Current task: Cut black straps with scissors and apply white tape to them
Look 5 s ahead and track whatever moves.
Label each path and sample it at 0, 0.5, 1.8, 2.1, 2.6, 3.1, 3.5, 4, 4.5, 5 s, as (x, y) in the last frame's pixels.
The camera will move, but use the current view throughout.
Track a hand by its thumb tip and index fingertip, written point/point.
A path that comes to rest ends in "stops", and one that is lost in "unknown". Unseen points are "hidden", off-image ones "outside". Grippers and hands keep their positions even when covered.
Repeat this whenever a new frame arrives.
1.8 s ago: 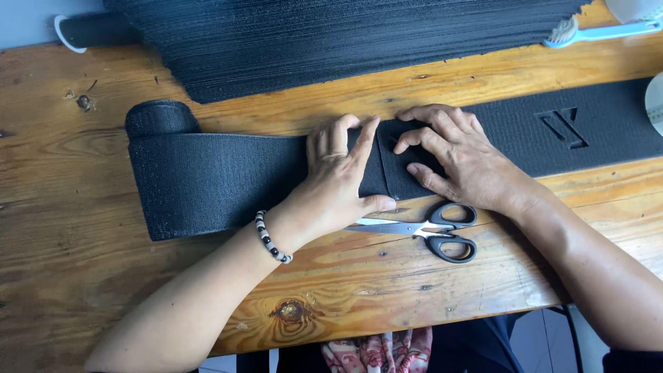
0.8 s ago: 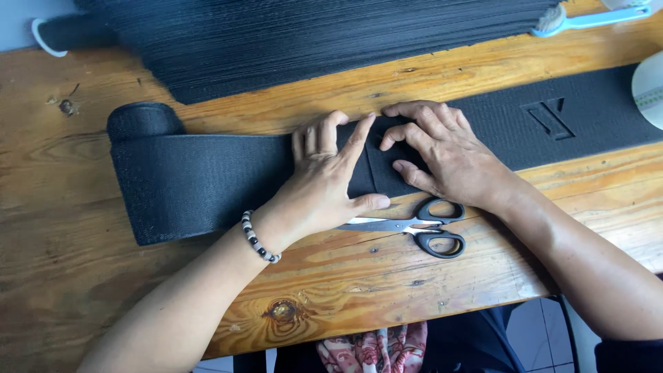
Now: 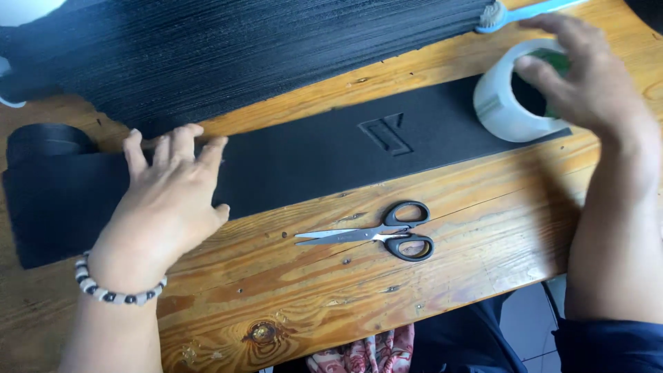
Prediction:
clear tape roll with green core: (526, 91) (471, 114) (595, 78) stops
short black strap with logo cutout: (365, 142) (365, 142) (365, 142) (365, 142) (365, 142) (365, 142) (365, 142) (365, 142) (365, 142) (286, 188)
left hand: (235, 213)/(224, 138) (343, 205)/(346, 142) (319, 204)/(330, 158) (319, 205)/(329, 159) (321, 204)/(332, 157) (314, 206)/(327, 160) (312, 207)/(322, 163) (384, 168)/(375, 110) (378, 180)/(365, 121) (376, 182)/(366, 123)
right hand: (530, 63)/(529, 23) (490, 87)/(464, 61) (472, 79)/(474, 76) (523, 47)/(518, 47) (456, 109)/(458, 81) (453, 115)/(444, 80) (449, 120)/(437, 88) (447, 120)/(438, 90) (441, 124)/(437, 87) (439, 131)/(431, 99)

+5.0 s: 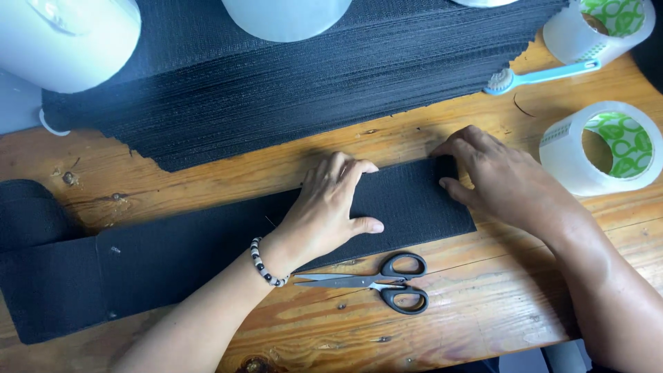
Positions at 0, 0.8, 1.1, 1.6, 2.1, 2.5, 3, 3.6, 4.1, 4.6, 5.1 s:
short black strap with logo cutout: (292, 230) (285, 211) (288, 209) (285, 210) (281, 211) (281, 211) (280, 210) (280, 212) (284, 215) (291, 212) (291, 212)
left hand: (378, 232)/(373, 177) (355, 173)/(347, 154) (351, 173)/(349, 153) (352, 177)/(340, 160) (350, 173)/(339, 157) (348, 174)/(338, 157) (349, 173)/(338, 158) (350, 174)/(339, 160) (355, 177)/(349, 158) (389, 226)/(402, 179) (387, 230)/(403, 179)
right hand: (444, 188)/(438, 156) (435, 163)/(434, 145) (443, 168)/(435, 127) (441, 166)/(451, 157) (437, 169)/(446, 157) (439, 169)/(442, 156) (445, 164)/(442, 156) (452, 162)/(446, 158) (447, 168)/(452, 165) (454, 165)/(454, 157) (452, 160)/(446, 141)

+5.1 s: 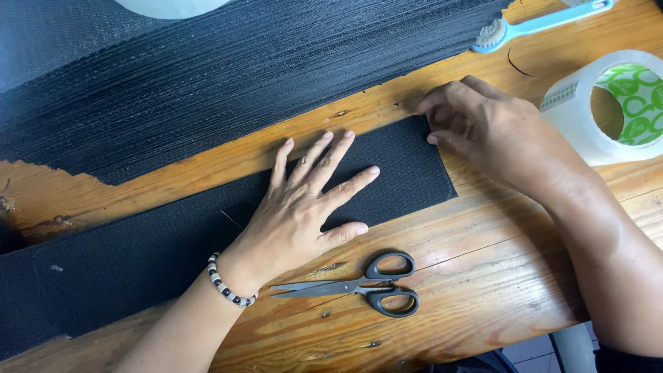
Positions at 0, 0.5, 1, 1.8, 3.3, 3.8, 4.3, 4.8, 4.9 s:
left hand: (366, 229)/(378, 171) (366, 229)/(378, 171) (366, 229)/(380, 172) (368, 230)/(382, 171) (375, 234)/(384, 177) (381, 236)/(385, 182) (377, 247)/(377, 187) (312, 284)/(308, 215) (307, 283)/(302, 215)
right hand: (436, 139)/(428, 116) (435, 133)/(419, 129) (444, 137)/(421, 130) (446, 172)/(424, 129) (455, 185)/(430, 131) (380, 189)/(376, 120) (423, 189)/(414, 128) (501, 181)/(497, 120) (513, 175)/(508, 117)

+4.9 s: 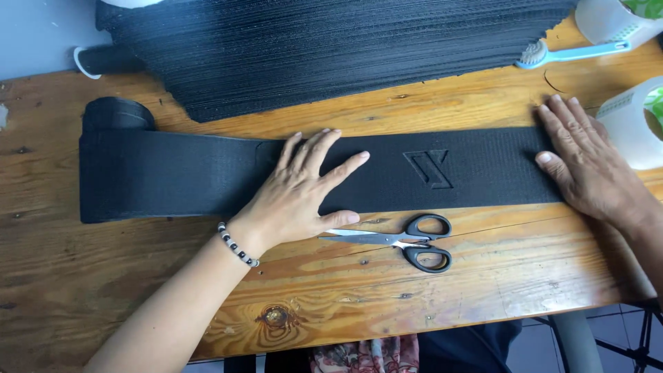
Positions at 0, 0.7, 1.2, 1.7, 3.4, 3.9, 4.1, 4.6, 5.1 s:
clear tape roll with green core: (634, 122) (634, 122) (634, 122) (634, 122) (634, 122) (633, 125) (633, 126) (632, 128) (623, 136)
left hand: (358, 218)/(366, 155) (320, 214)/(303, 121) (314, 209)/(321, 144) (350, 200)/(339, 149) (451, 194)/(485, 163) stops
right hand: (541, 160)/(542, 110) (581, 138)/(578, 94) (581, 137)/(577, 95) (578, 141)/(575, 95) (579, 141)/(587, 88) unknown

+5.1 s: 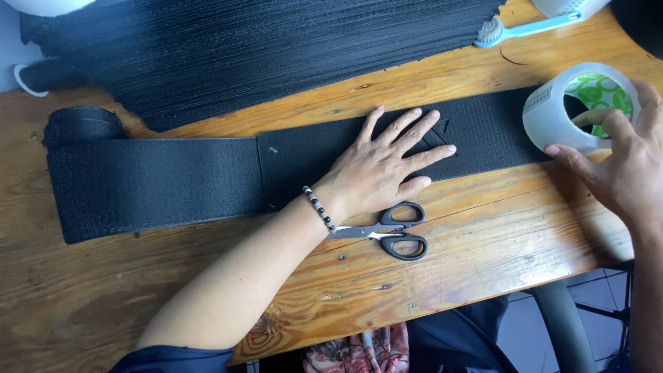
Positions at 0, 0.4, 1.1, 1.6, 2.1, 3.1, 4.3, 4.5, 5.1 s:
clear tape roll with green core: (581, 111) (579, 109) (565, 118) stops
long black strap with rolled end: (162, 184) (162, 184) (162, 184) (162, 184) (162, 184) (162, 202) (198, 200) stops
left hand: (426, 182)/(453, 149) (424, 182)/(452, 148) (427, 179)/(453, 147) (429, 181)/(454, 146) (418, 188)/(428, 118) (266, 197)/(248, 155) (330, 206)/(337, 155) (339, 209)/(341, 156) (339, 204)/(345, 159)
right hand: (552, 148)/(585, 122) (547, 152)/(587, 106) (529, 101)/(546, 53) (492, 121)/(515, 60) (419, 160)/(420, 111) (463, 155)/(458, 105) (486, 150)/(478, 102) stops

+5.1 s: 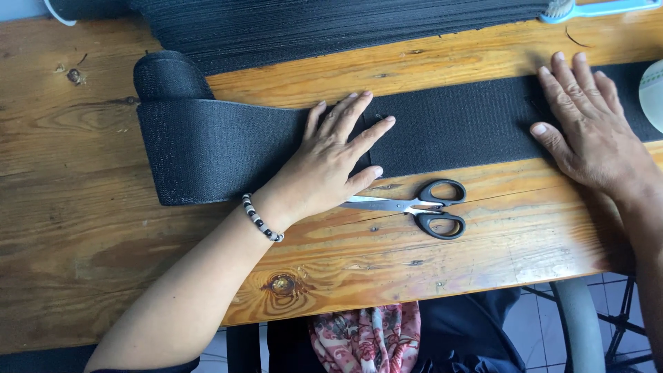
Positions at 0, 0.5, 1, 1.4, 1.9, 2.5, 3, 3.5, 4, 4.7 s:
long black strap with rolled end: (228, 149) (228, 149) (228, 149) (228, 149) (228, 149) (228, 149) (244, 135) (232, 140) (222, 142) (234, 140)
left hand: (377, 170)/(391, 122) (377, 171)/(376, 100) (375, 173)/(379, 102) (375, 173)/(379, 101) (374, 176)/(376, 89) (123, 64)/(130, 41) (138, 80)/(145, 72) (86, 73)/(82, 83) outside (9, 44)/(33, 33)
right hand: (538, 131)/(545, 72) (403, 178)/(395, 116) (402, 179)/(396, 116) (401, 180)/(395, 116) (380, 197)/(375, 123) (383, 188)/(377, 123) (384, 178)/(374, 121) stops

